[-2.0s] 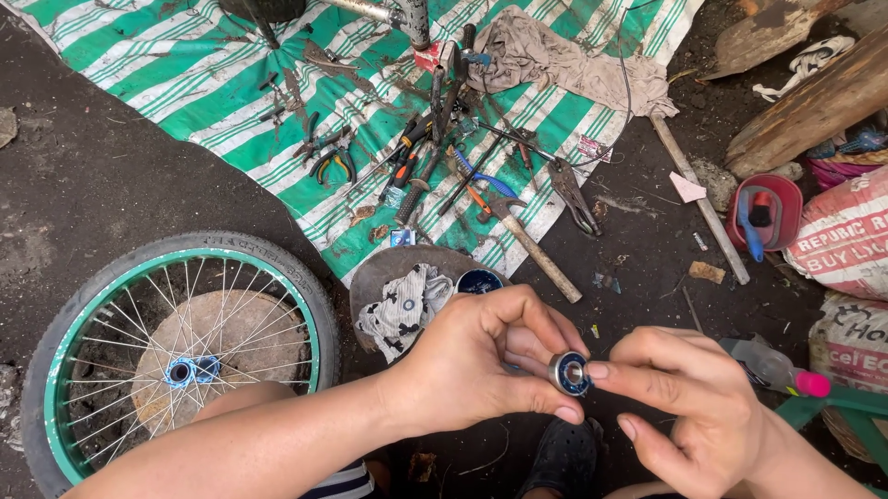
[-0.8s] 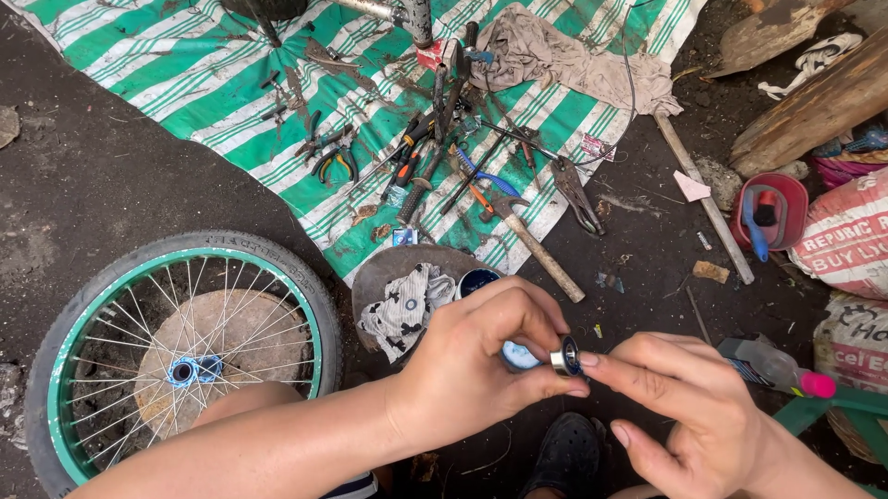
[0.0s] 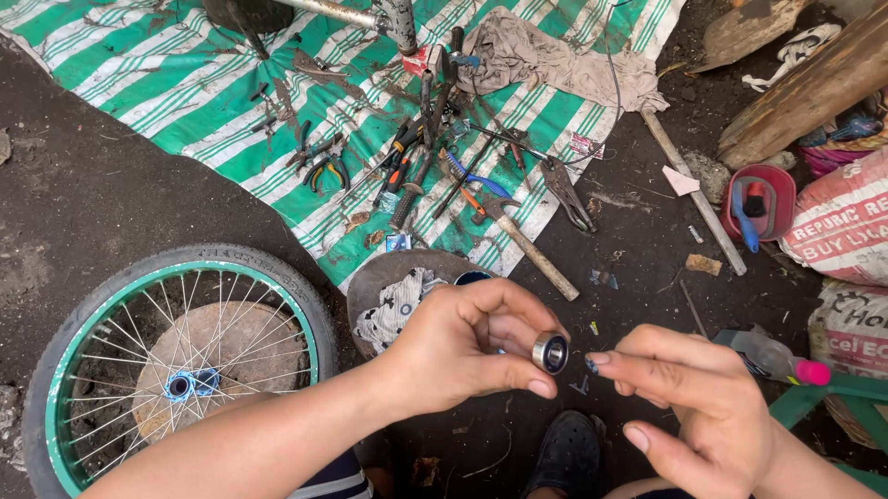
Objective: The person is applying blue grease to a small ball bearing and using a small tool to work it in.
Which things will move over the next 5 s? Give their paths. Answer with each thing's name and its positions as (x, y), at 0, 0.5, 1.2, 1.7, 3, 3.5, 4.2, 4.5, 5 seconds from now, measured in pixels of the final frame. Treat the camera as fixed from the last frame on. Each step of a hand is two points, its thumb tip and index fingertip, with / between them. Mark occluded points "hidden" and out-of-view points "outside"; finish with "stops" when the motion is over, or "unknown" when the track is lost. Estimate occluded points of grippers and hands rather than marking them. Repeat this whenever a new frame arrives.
small steel ball bearing: (551, 353) (573, 363) (583, 387) (586, 404) (583, 423) (583, 431) (584, 411) (584, 415) (578, 394)
left hand: (547, 392)/(548, 336) (549, 358)/(595, 354) (563, 358)/(589, 398) (569, 373)/(584, 419) (576, 392)/(576, 440) (579, 401)/(579, 442) (569, 387)/(596, 415) (572, 386)/(584, 433) (563, 371)/(593, 398)
right hand: (632, 426)/(594, 362) (626, 420)/(602, 343) (615, 421)/(588, 356) (621, 404)/(588, 382) (622, 425)/(613, 420) (627, 422)/(618, 426) (627, 432)/(597, 396) (620, 422)/(587, 400) (617, 410)/(586, 389)

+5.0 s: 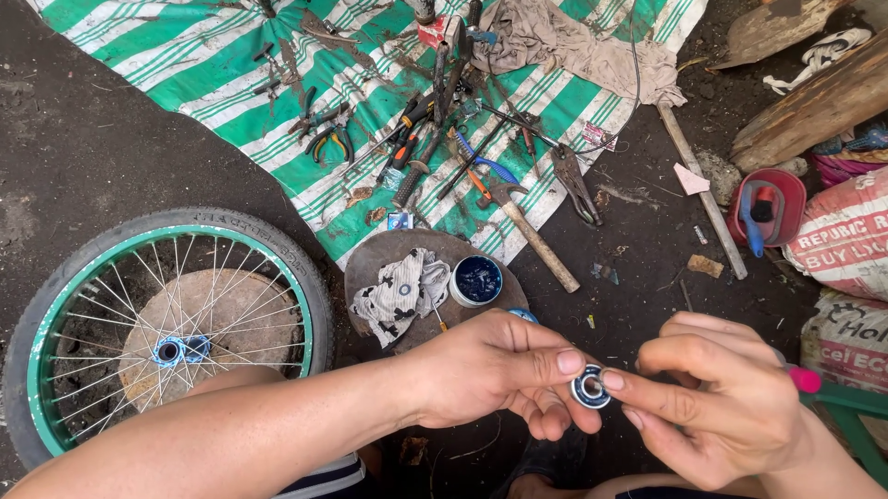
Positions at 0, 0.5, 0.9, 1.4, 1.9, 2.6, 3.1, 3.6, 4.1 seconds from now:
small steel ball bearing: (591, 387) (594, 359) (587, 352) (584, 343) (580, 344) (579, 350) (580, 358) (595, 377) (599, 379)
left hand: (579, 363)/(606, 392) (574, 351)/(607, 342) (567, 366)/(602, 325) (569, 371)/(586, 322) (569, 378)/(569, 332) (572, 384)/(565, 334) (573, 402)/(562, 339) (571, 407)/(604, 352) (577, 393)/(614, 353)
right hand: (632, 406)/(603, 383) (636, 409)/(610, 382) (694, 413)/(666, 339) (634, 416)/(614, 335) (614, 401)/(599, 334) (629, 383)/(598, 353) (643, 402)/(609, 387) (643, 402)/(616, 362) (643, 392)/(612, 365)

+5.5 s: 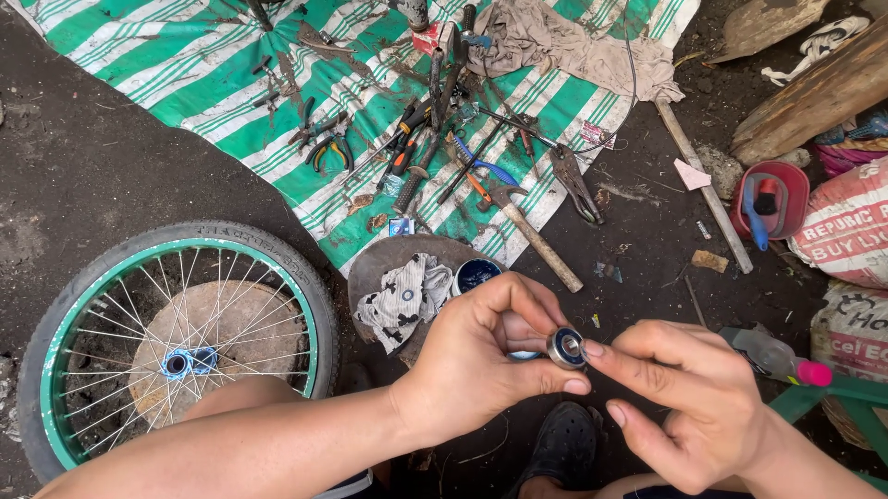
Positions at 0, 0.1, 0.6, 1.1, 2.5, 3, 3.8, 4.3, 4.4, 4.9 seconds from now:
small steel ball bearing: (568, 348) (567, 348) (563, 342) (584, 361) (590, 380) (591, 380) (580, 360) (577, 360) (575, 357) (566, 344)
left hand: (583, 387)/(539, 336) (584, 386)/(543, 341) (576, 355)/(537, 339) (578, 397)/(577, 340) (568, 376)/(617, 367) (573, 381)/(613, 361) (566, 361)/(599, 336) (564, 357)/(597, 334) (565, 356)/(597, 330) (560, 345)/(581, 318)
right hand: (616, 402)/(587, 350) (616, 405)/(587, 353) (610, 412)/(580, 359) (650, 423)/(623, 347) (649, 414)/(613, 391) (651, 424)/(613, 406) (637, 398)/(610, 356) (621, 395)/(597, 351) (617, 390)/(594, 349) (585, 371)/(582, 332)

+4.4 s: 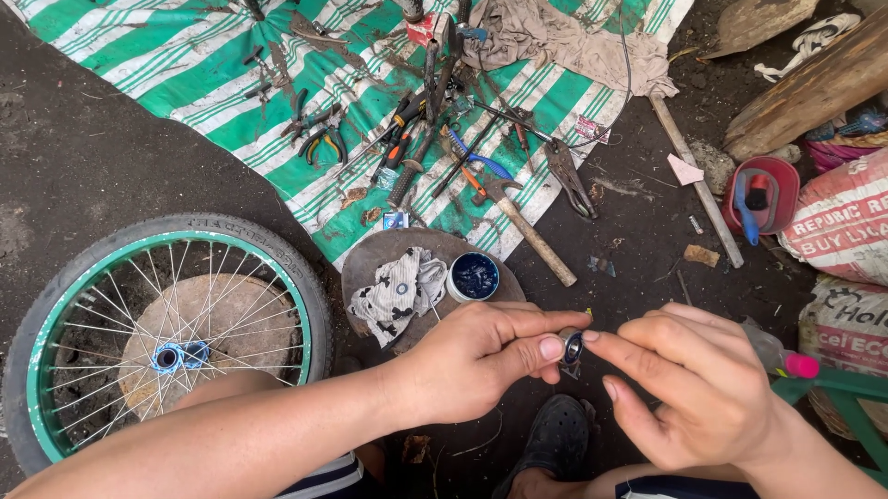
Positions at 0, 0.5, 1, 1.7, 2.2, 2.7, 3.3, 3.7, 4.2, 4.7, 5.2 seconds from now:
small steel ball bearing: (570, 347) (561, 334) (502, 240) (450, 178) (454, 183) (512, 218) (550, 296) (548, 293) (544, 287) stops
blue bearing seal ring: (401, 288) (401, 288) hidden hidden hidden (553, 200) (586, 285) (565, 289) (552, 293) (550, 292) (544, 285)
left hand: (560, 345)/(592, 320) (555, 335)/(576, 309) (490, 246)/(514, 213) (433, 185)/(460, 146) (433, 186)/(469, 151) (491, 216)/(526, 191) (533, 303)/(551, 275) (535, 308)/(549, 272) (532, 301)/(546, 269) stops
right hand: (611, 379)/(589, 339) (580, 360)/(577, 322) (541, 330)/(526, 303) (412, 283)/(409, 268) (422, 244)/(424, 230) (564, 200)/(576, 164) (607, 285)/(611, 236) (583, 285)/(594, 250) (571, 289)/(584, 257) (567, 289)/(579, 259) (560, 288)/(579, 255)

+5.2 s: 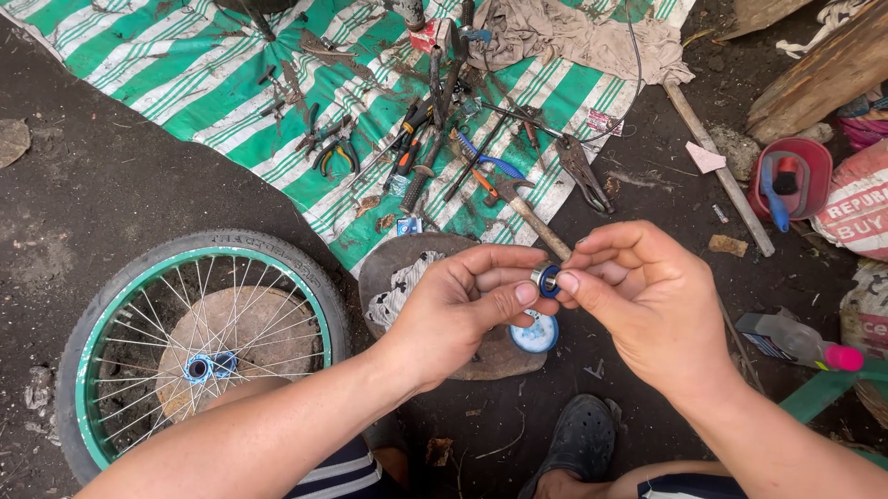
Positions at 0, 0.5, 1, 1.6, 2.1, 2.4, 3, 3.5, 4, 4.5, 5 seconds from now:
small steel ball bearing: (545, 281) (545, 281) (546, 285) (543, 290) (543, 292) (542, 292) (547, 296) (546, 289) (543, 293) (545, 300) (547, 305)
blue bearing seal ring: (551, 281) (549, 281) (549, 285) (543, 291) (543, 293) (542, 295) (547, 299) (547, 290) (543, 296) (545, 303) (547, 307)
left hand: (533, 294)/(545, 263) (534, 294)/(546, 265) (532, 294)/(546, 267) (535, 294)/(543, 281) (536, 297)/(543, 283) (537, 299)/(542, 286) (540, 302)/(547, 293) (539, 310)/(550, 282) (536, 308)/(539, 293) (529, 317)/(544, 279) (528, 312)/(544, 285)
right hand: (564, 283)/(581, 249) (561, 282)/(579, 249) (559, 286)/(570, 241) (559, 294)/(572, 245) (559, 297)/(572, 248) (557, 298)/(573, 248) (561, 306)/(581, 255) (564, 295)/(590, 251) (558, 300)/(589, 254) (563, 306)/(581, 253) (566, 313)/(578, 270)

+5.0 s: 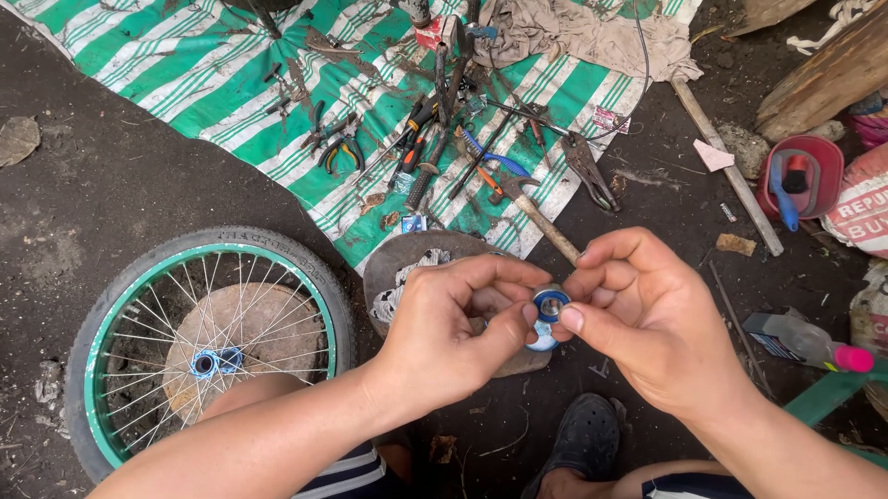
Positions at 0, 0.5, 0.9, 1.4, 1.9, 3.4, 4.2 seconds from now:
small steel ball bearing: (551, 304) (549, 311) (567, 319) (554, 334) (551, 331) (525, 355) (541, 334)
blue bearing seal ring: (551, 305) (549, 313) (570, 319) (555, 334) (552, 333) (525, 356) (544, 336)
left hand: (532, 310)/(549, 283) (532, 319)/(546, 293) (568, 337)/(579, 285) (566, 346)/(575, 305) (562, 331)/(569, 291) (555, 401)/(584, 310) (540, 367)/(567, 278)
right hand: (570, 312)/(582, 268) (567, 320)/(582, 266) (579, 321)/(588, 261) (566, 335)/(574, 272) (562, 336)/(575, 271) (537, 350)/(539, 291) (551, 335)/(561, 278)

